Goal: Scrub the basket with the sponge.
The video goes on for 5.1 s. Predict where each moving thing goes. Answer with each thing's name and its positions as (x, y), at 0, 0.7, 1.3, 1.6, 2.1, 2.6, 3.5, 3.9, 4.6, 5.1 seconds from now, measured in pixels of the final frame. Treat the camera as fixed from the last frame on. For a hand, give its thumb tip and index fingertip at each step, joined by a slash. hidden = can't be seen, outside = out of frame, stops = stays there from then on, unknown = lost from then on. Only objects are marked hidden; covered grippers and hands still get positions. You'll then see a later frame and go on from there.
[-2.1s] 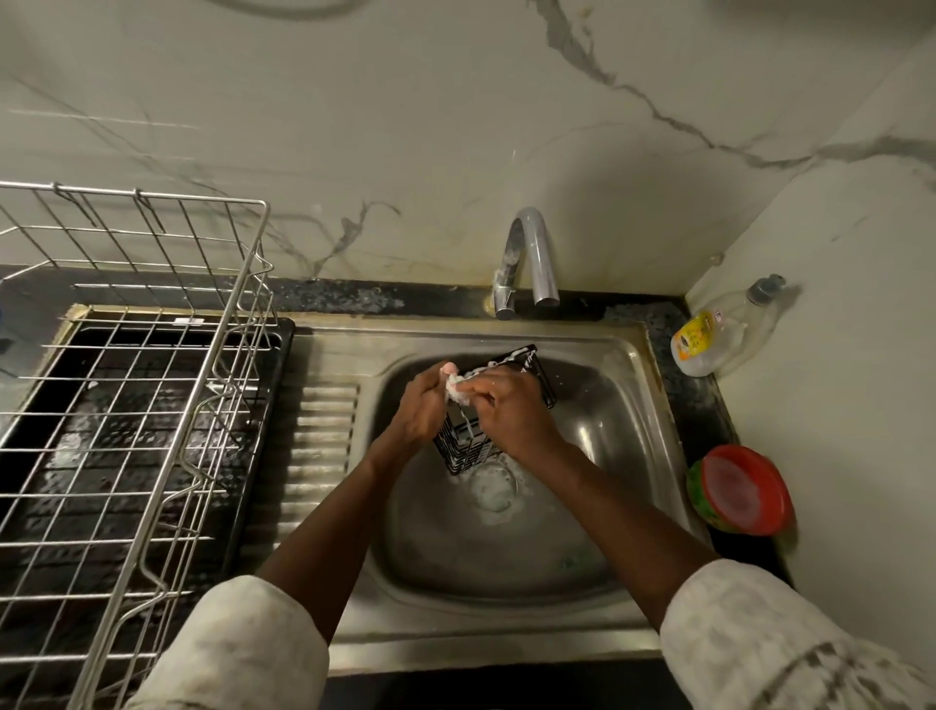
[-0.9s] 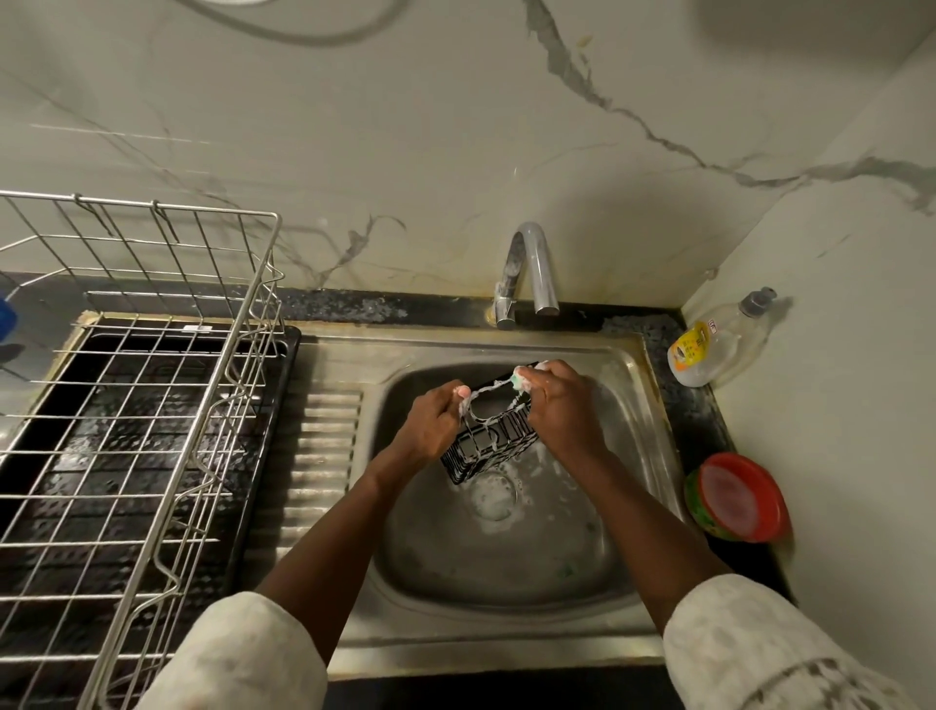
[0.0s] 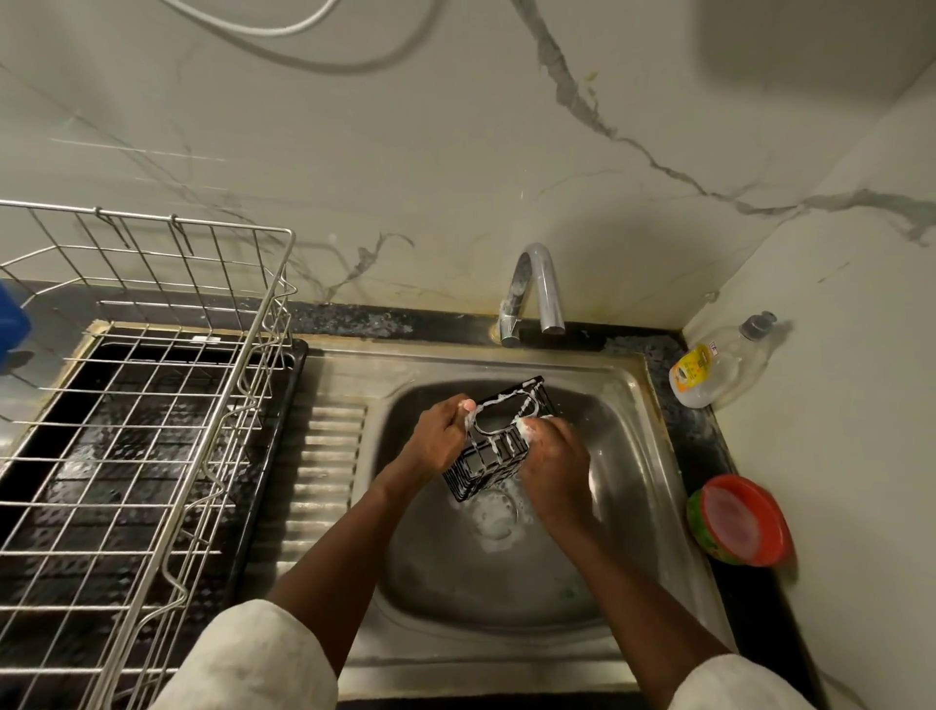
black wire basket: (494, 439) (485, 450) (497, 462) (500, 468) (502, 477) (511, 479) (495, 487) stops
small soapy green sponge: (525, 429) (492, 392) (542, 410) (520, 449) (488, 413) (481, 415) (515, 443) (507, 455) (473, 486) (560, 466)
left hand: (470, 400)/(465, 426) (470, 410)/(475, 431) (434, 443)/(454, 450) (438, 433)/(462, 450) (436, 418)/(424, 460) (431, 430)/(420, 476) (419, 455)/(413, 503) (421, 452)/(419, 502) (418, 458)/(428, 510) (427, 460)/(428, 505)
right hand: (541, 437)/(526, 421) (507, 413)/(493, 384) (560, 424)/(549, 408) (526, 458)/(518, 444) (498, 416)/(492, 404) (490, 420)/(483, 411) (525, 453)/(518, 442) (514, 464)/(508, 452) (488, 491)/(479, 478) (569, 481)/(566, 470)

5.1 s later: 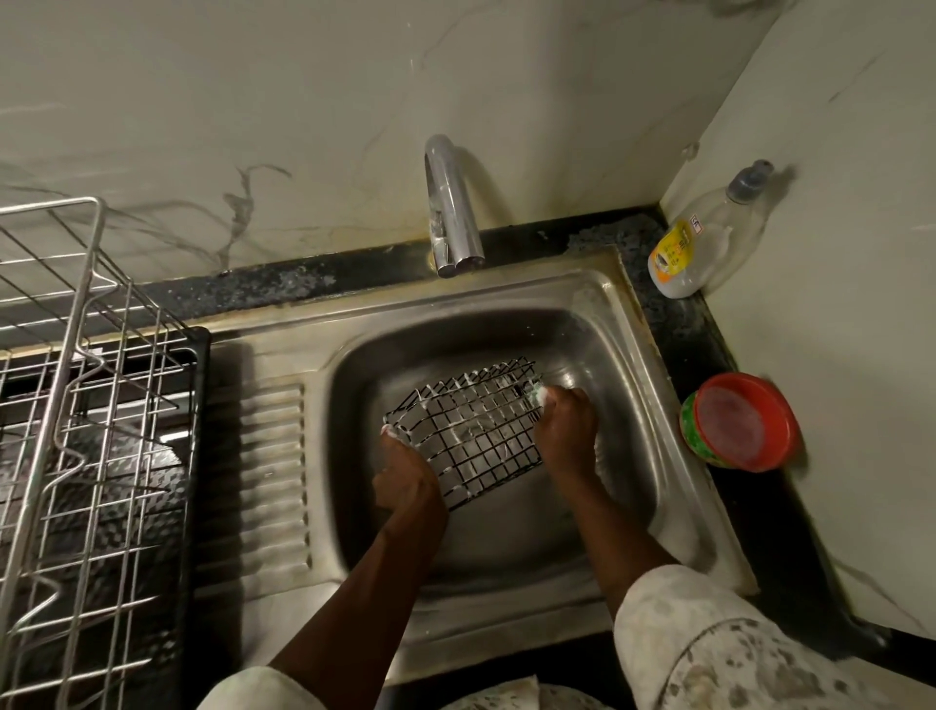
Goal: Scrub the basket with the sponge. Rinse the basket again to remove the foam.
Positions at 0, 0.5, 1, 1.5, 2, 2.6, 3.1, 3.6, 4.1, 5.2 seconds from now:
black wire basket: (471, 430) (471, 424) (471, 431) (467, 429) (469, 422) (455, 412) (522, 422) (481, 422) stops
small soapy green sponge: (538, 395) (466, 444) (559, 402) (548, 419) (481, 495) (504, 456) (561, 424) (560, 407) (589, 420) (735, 410)
left hand: (385, 428)/(404, 468) (375, 434)/(394, 475) (375, 437)/(394, 477) (375, 432)/(396, 475) (368, 436)/(397, 472) (368, 396)/(378, 437) (522, 391)/(501, 431) (552, 415)/(554, 425) (592, 426)/(589, 427) (712, 424)/(722, 427)
right hand: (551, 410)/(546, 398) (475, 454)/(466, 443) (571, 422)/(566, 407) (564, 437)/(556, 423) (490, 508)/(475, 504) (512, 467)/(500, 464) (573, 430)/(565, 429) (563, 432)/(576, 439) (610, 431)/(604, 434) (768, 424)/(771, 397)

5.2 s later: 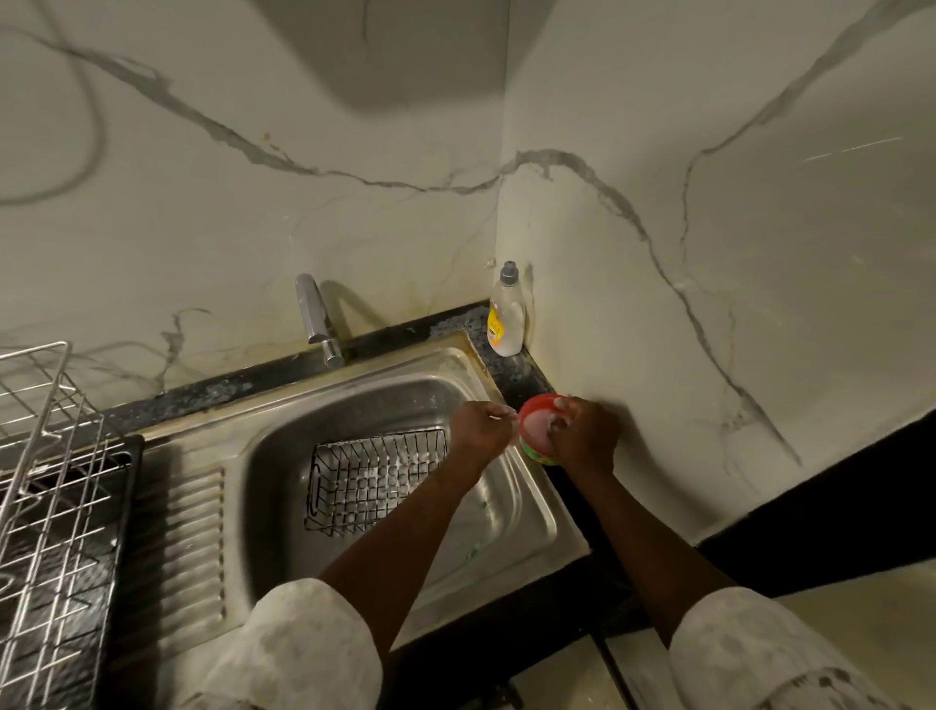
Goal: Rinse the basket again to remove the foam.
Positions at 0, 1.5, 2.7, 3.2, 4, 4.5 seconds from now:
black wire basket: (374, 480) (374, 480) (391, 495) (376, 496) (380, 490) (391, 481)
small soapy green sponge: (557, 423) (571, 436) (571, 436) hidden hidden hidden
right hand: (557, 419)/(558, 402) (379, 434)/(372, 439) (376, 454)/(365, 459) (383, 443)/(383, 446) (384, 432)/(384, 437) (389, 434)/(389, 433)

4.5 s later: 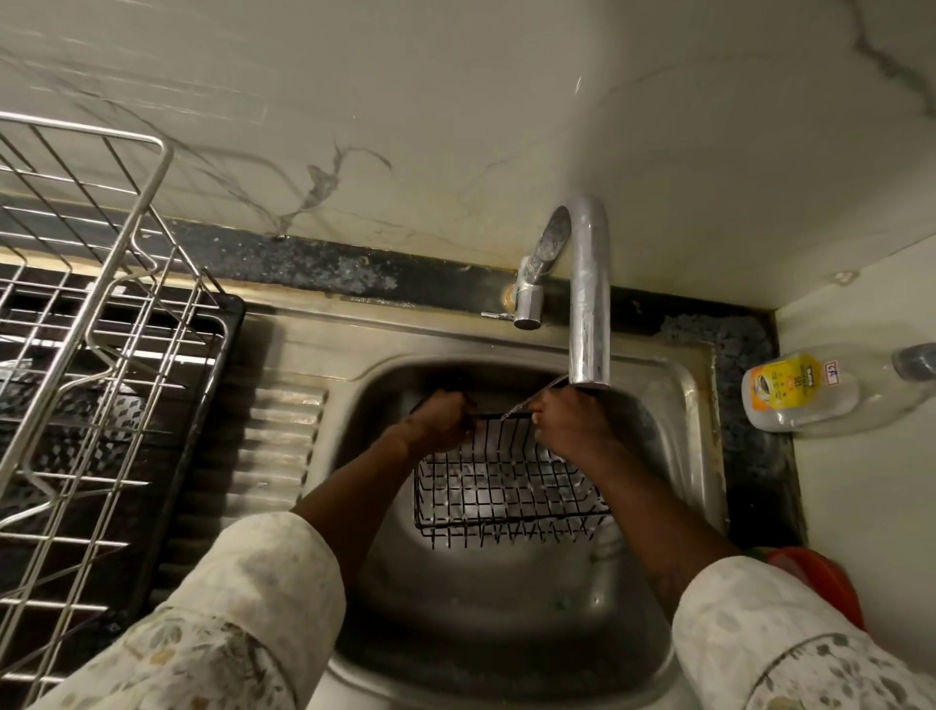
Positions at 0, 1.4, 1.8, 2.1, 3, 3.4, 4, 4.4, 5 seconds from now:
black wire basket: (506, 482) (535, 491) (524, 522) (531, 530) (519, 530) (515, 539) (508, 529) (511, 532) (501, 537)
left hand: (470, 416)/(468, 424) (475, 421)/(469, 421) (491, 414)/(484, 414) (496, 420)/(486, 422) (486, 411)/(479, 413) (508, 418)/(499, 418) (501, 419)/(499, 420) (490, 421)/(485, 415) (495, 421)/(496, 418)
right hand: (530, 425)/(529, 422) (511, 432)/(501, 426) (522, 441)/(522, 440) (521, 450)/(528, 452) (508, 442)/(509, 441) (519, 448)/(512, 429) (505, 429)/(497, 411) (502, 425)/(501, 430) (512, 438)/(506, 426)

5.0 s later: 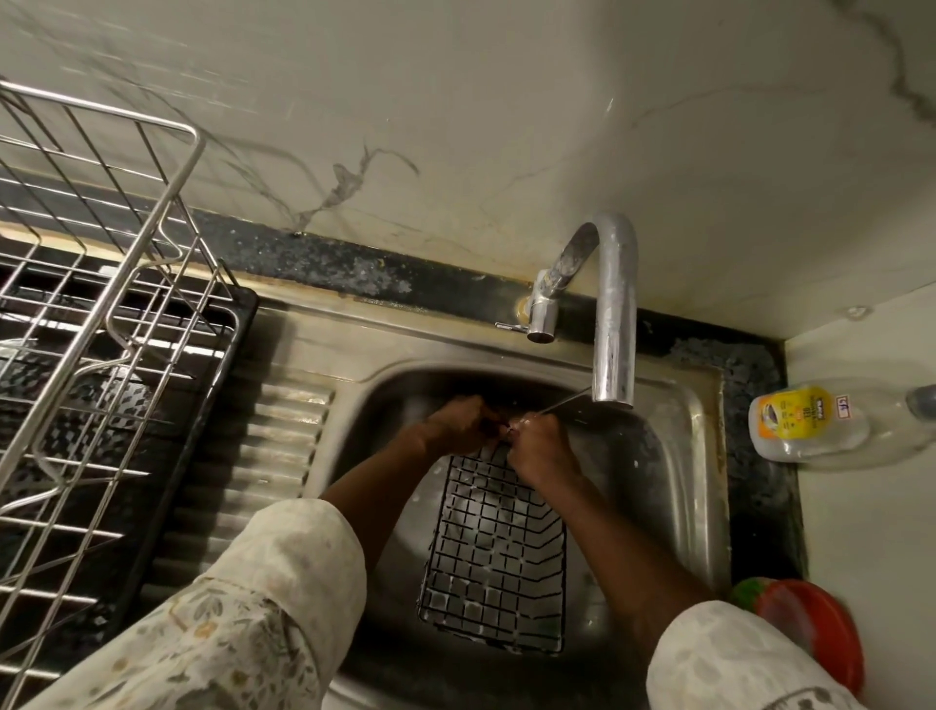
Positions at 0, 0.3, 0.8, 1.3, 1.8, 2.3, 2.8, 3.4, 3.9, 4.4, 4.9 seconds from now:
black wire basket: (497, 550) (498, 547) (491, 550) (459, 547) (466, 544) (470, 516) (467, 513) (481, 497) (495, 494) (497, 498) (499, 507)
left hand: (499, 432)/(499, 429) (493, 413)/(494, 398) (486, 411)/(482, 406) (484, 434)/(486, 432) (507, 443)/(504, 438) (491, 438)/(493, 436) (501, 436)/(498, 434) (493, 425)/(495, 426) (473, 421)/(476, 425) (479, 420)/(479, 426) (487, 432)/(488, 432)
right hand: (515, 451)/(509, 438) (512, 439)/(502, 430) (518, 444)/(509, 434) (516, 448)/(503, 441) (513, 447)/(507, 441) (527, 448)/(531, 440) (513, 436)/(506, 430) (519, 450)/(511, 439) (533, 454)/(525, 441) (523, 448)/(507, 442) (520, 457)/(501, 445)

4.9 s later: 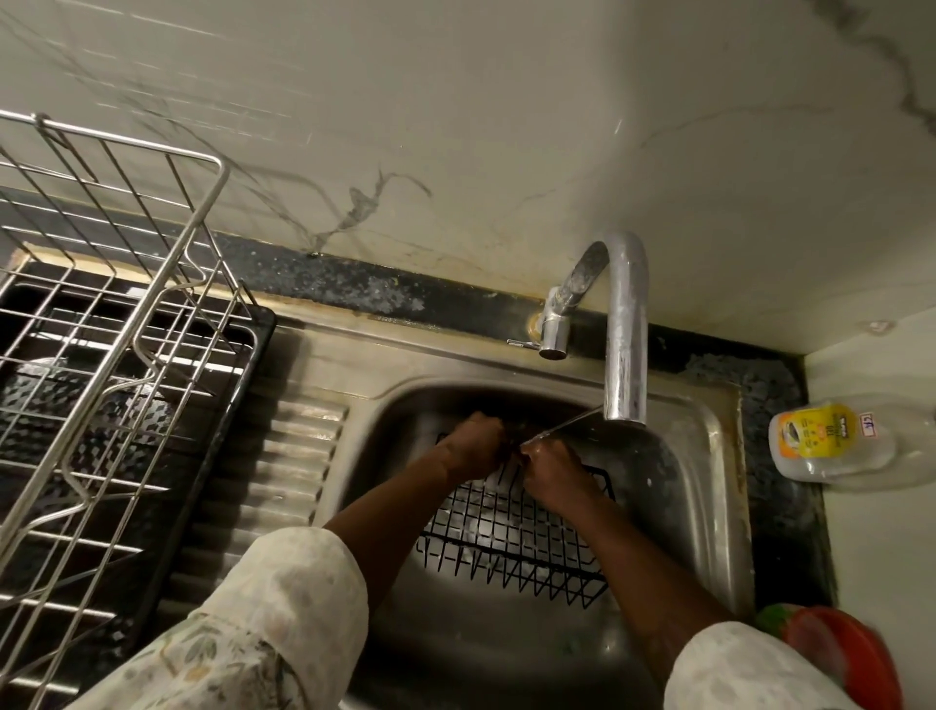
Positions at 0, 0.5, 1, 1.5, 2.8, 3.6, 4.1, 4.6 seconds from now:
black wire basket: (512, 526) (529, 525) (543, 530) (548, 539) (532, 584) (517, 573) (519, 552) (522, 557)
left hand: (499, 449)/(500, 449) (488, 453)/(498, 451) (496, 450)/(497, 446) (499, 453)/(495, 451) (519, 453)/(515, 444) (505, 460)/(505, 459) (501, 447)/(495, 436) (493, 447)/(480, 435)
right hand: (533, 474)/(513, 463) (533, 473)/(521, 449) (530, 473)/(515, 453) (528, 469)/(511, 460) (525, 471)/(521, 460) (529, 471)/(530, 468) (536, 450)/(529, 441) (536, 449)/(530, 444)

